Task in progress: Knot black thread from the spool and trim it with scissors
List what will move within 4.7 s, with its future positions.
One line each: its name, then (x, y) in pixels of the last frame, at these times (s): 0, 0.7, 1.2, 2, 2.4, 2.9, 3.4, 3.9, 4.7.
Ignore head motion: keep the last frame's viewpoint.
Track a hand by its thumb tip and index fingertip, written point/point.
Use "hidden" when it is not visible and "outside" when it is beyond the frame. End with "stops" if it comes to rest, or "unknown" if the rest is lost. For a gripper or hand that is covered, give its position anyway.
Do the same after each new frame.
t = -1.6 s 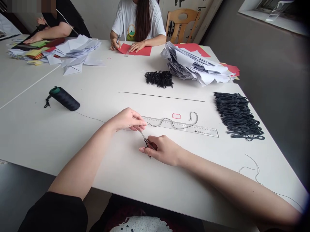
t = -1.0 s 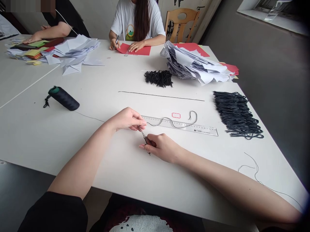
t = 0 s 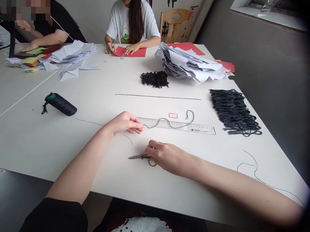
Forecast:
length of black thread: (169, 122) (168, 122) (169, 122) (150, 104) (163, 106) (161, 117) (162, 118) (161, 118) (150, 114)
left hand: (146, 126)/(143, 129) (150, 129)/(148, 131) (150, 129)/(148, 131) (122, 102)/(120, 103) (112, 103)/(110, 104) (119, 112)/(115, 113) (117, 112)/(113, 113) (117, 112)/(113, 114) (106, 104)/(105, 106)
right hand: (152, 158)/(149, 158) (154, 142)/(144, 135) (154, 143)/(144, 136) (178, 108)/(175, 113) (220, 110)/(217, 115) (211, 129)/(212, 122) (210, 129)/(214, 125) (213, 130)/(215, 127) (199, 130)/(196, 124)

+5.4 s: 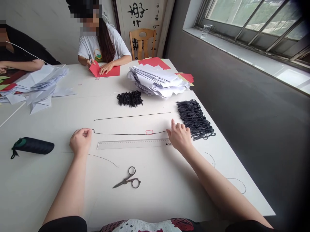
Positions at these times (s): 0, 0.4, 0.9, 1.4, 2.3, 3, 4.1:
length of black thread: (132, 134) (130, 134) (133, 128) (134, 119) (132, 118) (133, 122) (126, 129)
length of black thread: (132, 116) (132, 116) (132, 116) (132, 116) (132, 116) (133, 120) (127, 129)
left hand: (90, 131)/(90, 132) (94, 137)/(94, 131) (101, 135)/(96, 130) (103, 127)/(98, 123) (103, 124)/(97, 121) (133, 125)/(134, 114) (121, 124)/(122, 131)
right hand: (168, 130)/(172, 122) (165, 137)/(168, 130) (166, 133)/(171, 125) (164, 121)/(170, 116) (159, 118)/(161, 113) (144, 119)/(141, 121) (137, 128)/(129, 124)

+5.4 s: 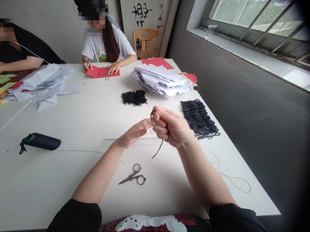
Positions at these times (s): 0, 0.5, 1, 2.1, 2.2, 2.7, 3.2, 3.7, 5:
length of black thread: (152, 115) (156, 106) (160, 110) (163, 116) (163, 116) (163, 116) (160, 115) (145, 131) (149, 124)
length of black thread: (152, 115) (156, 106) (160, 110) (163, 116) (163, 116) (163, 116) (160, 115) (145, 131) (149, 124)
left hand: (146, 130)/(158, 123) (158, 130)/(167, 140) (159, 131)/(159, 141) (154, 129)/(150, 133) (154, 129)/(152, 134) (154, 129)/(153, 134) (147, 123)/(142, 130) (147, 125)/(141, 132) (149, 125)/(149, 127)
right hand: (156, 106)/(158, 119) (160, 104)/(157, 109) (164, 100)/(164, 109) (175, 96)/(178, 101) (176, 97)/(179, 101) (176, 98)/(180, 100) (174, 100)/(179, 105) (151, 119)/(148, 117) (152, 123)/(154, 127)

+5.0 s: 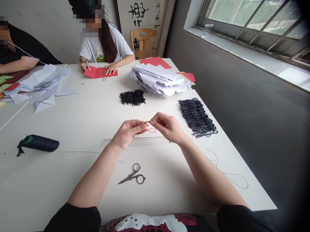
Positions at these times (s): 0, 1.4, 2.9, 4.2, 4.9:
right hand: (151, 122)/(153, 126) (151, 128)/(154, 130) (150, 123)/(147, 123) (157, 124)/(156, 126) (152, 120)/(154, 125)

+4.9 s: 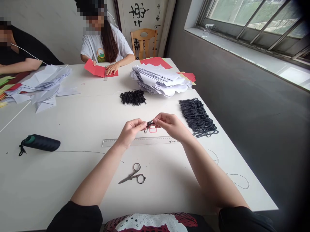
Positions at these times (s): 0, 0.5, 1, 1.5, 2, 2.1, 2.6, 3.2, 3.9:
length of black thread: (149, 124) (150, 123) (152, 131) (157, 130) (201, 112) (201, 114) (203, 115) hidden hidden
length of black thread: (149, 124) (150, 123) (152, 131) (157, 130) (201, 112) (201, 114) (203, 115) hidden hidden
left hand: (147, 123)/(145, 129) (147, 123)/(143, 129) (155, 128)/(155, 132) (160, 133)/(158, 135) (152, 125)/(153, 134) (151, 124)/(153, 133) (152, 126)/(153, 134) (152, 127)/(153, 134) (62, 125)/(53, 124)
right hand: (153, 119)/(154, 125) (157, 117)/(159, 121) (155, 121)/(157, 126) (160, 121)/(160, 125) (206, 104)/(208, 109) (207, 105)/(209, 109) (208, 113)/(209, 116) (208, 124)/(207, 125) (186, 145)/(188, 154)

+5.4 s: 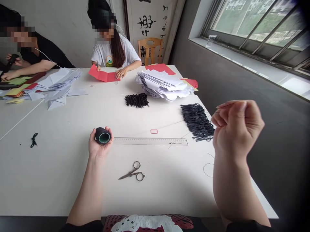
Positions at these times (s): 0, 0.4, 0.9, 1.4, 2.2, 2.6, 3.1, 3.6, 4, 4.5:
spool of black thread: (102, 135) (107, 132) (119, 137) (123, 131) (104, 150) (113, 145) (113, 139) (117, 147) (120, 149) (122, 151)
left hand: (96, 129)/(101, 128) (97, 126)/(108, 124) (110, 129)/(124, 129) (113, 128)/(123, 126) (103, 142)/(115, 143) (111, 132)/(123, 139) (111, 128)/(122, 134) (115, 133)/(127, 143) (119, 137)/(132, 144) (123, 142)/(134, 146)
right hand: (236, 100)/(218, 112) (186, 129)/(182, 130) (132, 149)/(130, 136) (156, 124)/(157, 130) (252, 93)/(232, 102) (143, 134)/(143, 122) (141, 130)/(141, 137) (135, 138)/(135, 142) (144, 130)/(146, 134) (192, 103)/(189, 110)

